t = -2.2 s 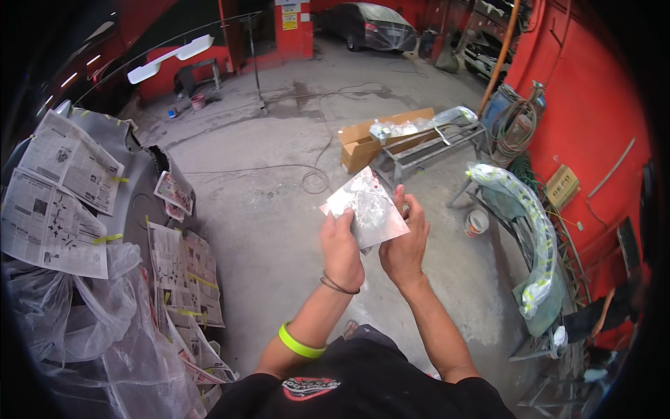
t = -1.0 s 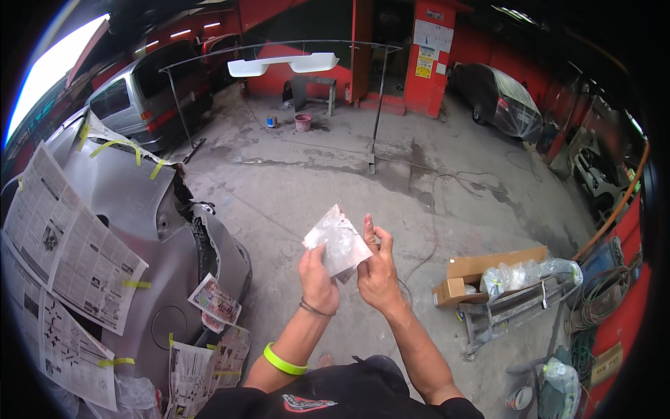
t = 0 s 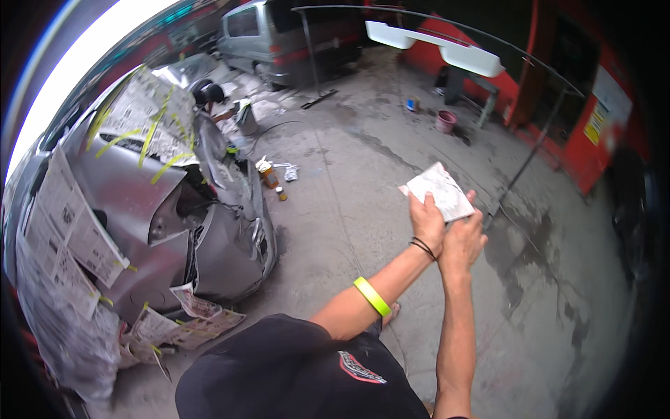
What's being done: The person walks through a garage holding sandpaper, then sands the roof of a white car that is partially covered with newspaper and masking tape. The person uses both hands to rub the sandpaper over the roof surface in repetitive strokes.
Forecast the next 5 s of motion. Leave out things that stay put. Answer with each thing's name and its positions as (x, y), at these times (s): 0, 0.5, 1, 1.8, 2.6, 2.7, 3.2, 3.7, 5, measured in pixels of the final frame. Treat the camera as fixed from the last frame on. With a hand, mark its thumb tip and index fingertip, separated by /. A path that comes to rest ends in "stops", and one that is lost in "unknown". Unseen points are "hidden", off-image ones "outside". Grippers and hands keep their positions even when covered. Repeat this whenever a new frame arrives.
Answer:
metal putty spreader with pink stains: (440, 194) (460, 202) (514, 217) (590, 231) (611, 243) (615, 247) (628, 276) (636, 279) hidden
left hand: (427, 193)/(427, 183) (453, 198)/(452, 195) (511, 209)/(510, 212) (590, 223)/(591, 226) (610, 238)/(610, 239) (615, 241)/(614, 243) (628, 271)/(628, 274) (636, 274)/(636, 275) unknown
right hand: (454, 220)/(473, 194) (480, 337)/(493, 325) (518, 348)/(516, 347) (520, 327)/(509, 330) (604, 320)/(600, 326) (590, 328)/(586, 336) (579, 329)/(573, 332) (616, 336)/(613, 338) unknown

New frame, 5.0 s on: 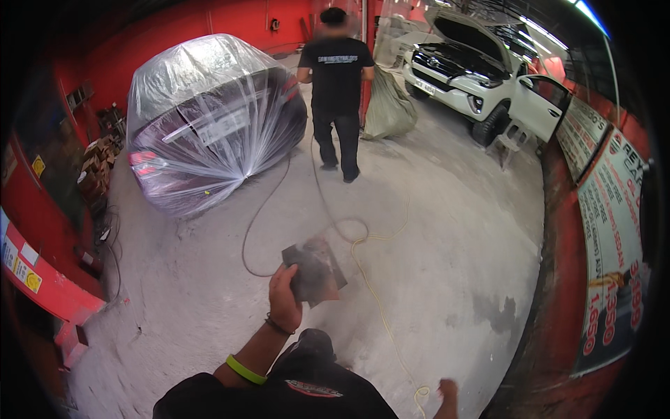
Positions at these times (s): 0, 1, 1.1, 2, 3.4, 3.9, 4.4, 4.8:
metal putty spreader with pink stains: (310, 273) (422, 158) (431, 156) (478, 142) (502, 140) (505, 144) (510, 144) (513, 145)
darker metal putty spreader: hidden hidden hidden (498, 167) (509, 141) (510, 147) (516, 147) (523, 149)
left hand: (294, 267)/(300, 257) (415, 153)/(418, 152) (423, 151)/(426, 150) (476, 136)/(477, 139) (502, 139)/(502, 139) (503, 141)/(502, 142) (511, 142)/(512, 146) (514, 144)/(513, 145)
right hand: (440, 382)/(438, 387) (422, 310)/(420, 316) (437, 279)/(435, 284) (499, 166)/(499, 168) (508, 142)/(508, 140) (509, 148)/(508, 147) (514, 149)/(515, 145) (523, 152)/(522, 147)

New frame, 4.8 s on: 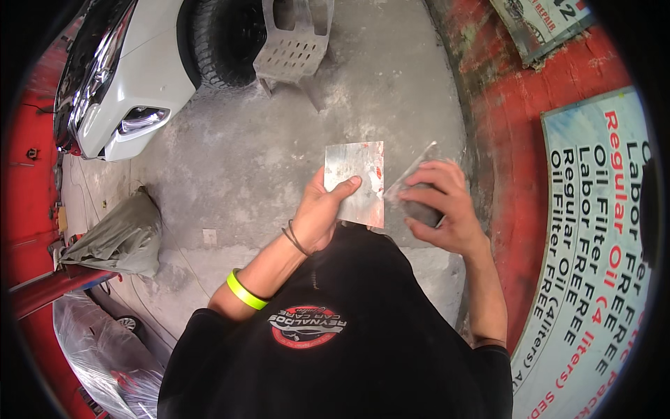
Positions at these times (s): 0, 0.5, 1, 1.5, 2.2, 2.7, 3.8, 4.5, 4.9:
metal putty spreader with pink stains: (355, 183) (401, 88) (422, 8) outside outside outside outside outside outside
darker metal putty spreader: (418, 189) (438, 92) (452, 13) outside outside outside outside outside outside
left hand: (359, 180)/(357, 165) (403, 84)/(401, 77) (423, 1)/(421, 7) outside outside outside outside outside outside
right hand: (415, 223)/(407, 201) (444, 114)/(437, 95) (447, 26)/(442, 10) (446, 0)/outside outside outside outside outside outside

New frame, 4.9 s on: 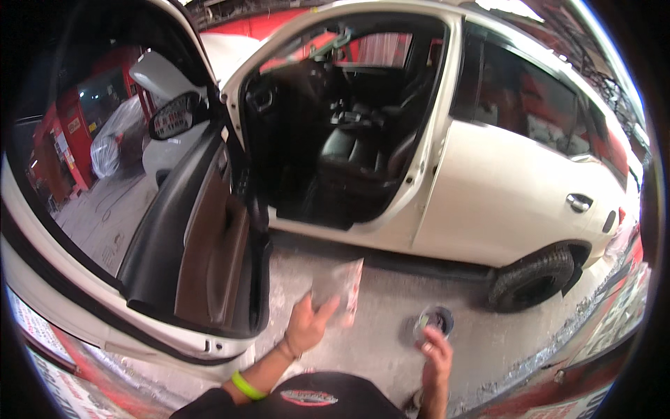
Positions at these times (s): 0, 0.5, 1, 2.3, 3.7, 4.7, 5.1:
metal putty spreader with pink stains: (337, 292) (358, 281) (353, 295) (327, 328) (331, 321) (345, 281) (343, 256)
darker metal putty spreader: (425, 335) (430, 278) (397, 292) (380, 322) (388, 308) (383, 272) (375, 244)
left hand: (334, 301)/(336, 291) (359, 287)/(361, 268) (353, 294)/(355, 281) (327, 324)/(333, 312) (331, 318)/(333, 308) (345, 275)/(347, 269) (339, 251)/(343, 248)
right hand: (425, 349)/(426, 332) (420, 300)/(418, 273) (385, 315)/(379, 295) (379, 349)/(363, 334) (385, 328)/(376, 309) (382, 294)/(371, 277) (380, 262)/(367, 250)

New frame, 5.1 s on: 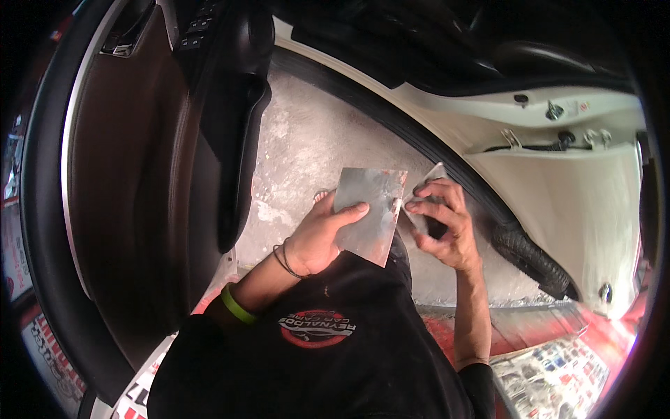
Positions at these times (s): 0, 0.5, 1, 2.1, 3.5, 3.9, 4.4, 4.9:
metal putty spreader with pink stains: (370, 214) (360, 141) (344, 128) (348, 109) (330, 100) (335, 112) (304, 86) (352, 144)
darker metal putty spreader: (429, 203) (411, 110) (395, 93) (394, 99) (383, 79) (402, 70) (409, 93) (411, 128)
left hand: (366, 206)/(376, 187) (357, 136)/(354, 117) (347, 122)/(342, 107) (343, 105)/(341, 93) (330, 95)/(332, 82) (337, 109)/(336, 96) (307, 88)/(302, 78) (351, 145)/(348, 129)
right hand: (419, 235)/(412, 210) (425, 149)/(406, 130) (407, 130)/(388, 113) (396, 134)/(378, 114) (396, 124)/(370, 95) (408, 106)/(384, 83) (407, 135)/(387, 117) (419, 173)/(404, 147)

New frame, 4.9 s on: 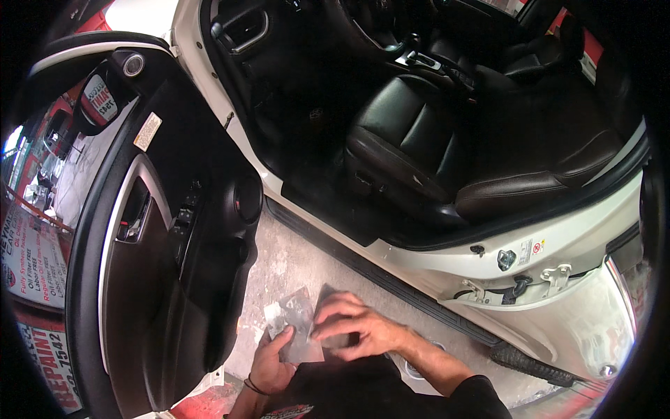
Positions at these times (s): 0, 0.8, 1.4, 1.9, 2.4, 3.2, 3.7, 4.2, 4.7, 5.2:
metal putty spreader with pink stains: (292, 326) (225, 306) (243, 315) (208, 335) (185, 320) (177, 161) hidden hidden hidden hidden
darker metal putty spreader: (333, 319) (262, 307) (277, 327) (243, 336) (218, 324) (239, 143) hidden hidden hidden hidden
left hand: (289, 328)/(293, 312) (217, 311)/(216, 290) (233, 319)/(243, 295) (203, 344)/(199, 319) (178, 328)/(174, 305) (161, 158)/(180, 152) unknown
right hand: (340, 351)/(318, 339) (328, 406)/(302, 369) outside outside/(321, 418) (398, 53)/(397, 78) outside outside (469, 36)/(455, 54) (488, 95)/(469, 123) (489, 81)/(481, 112)

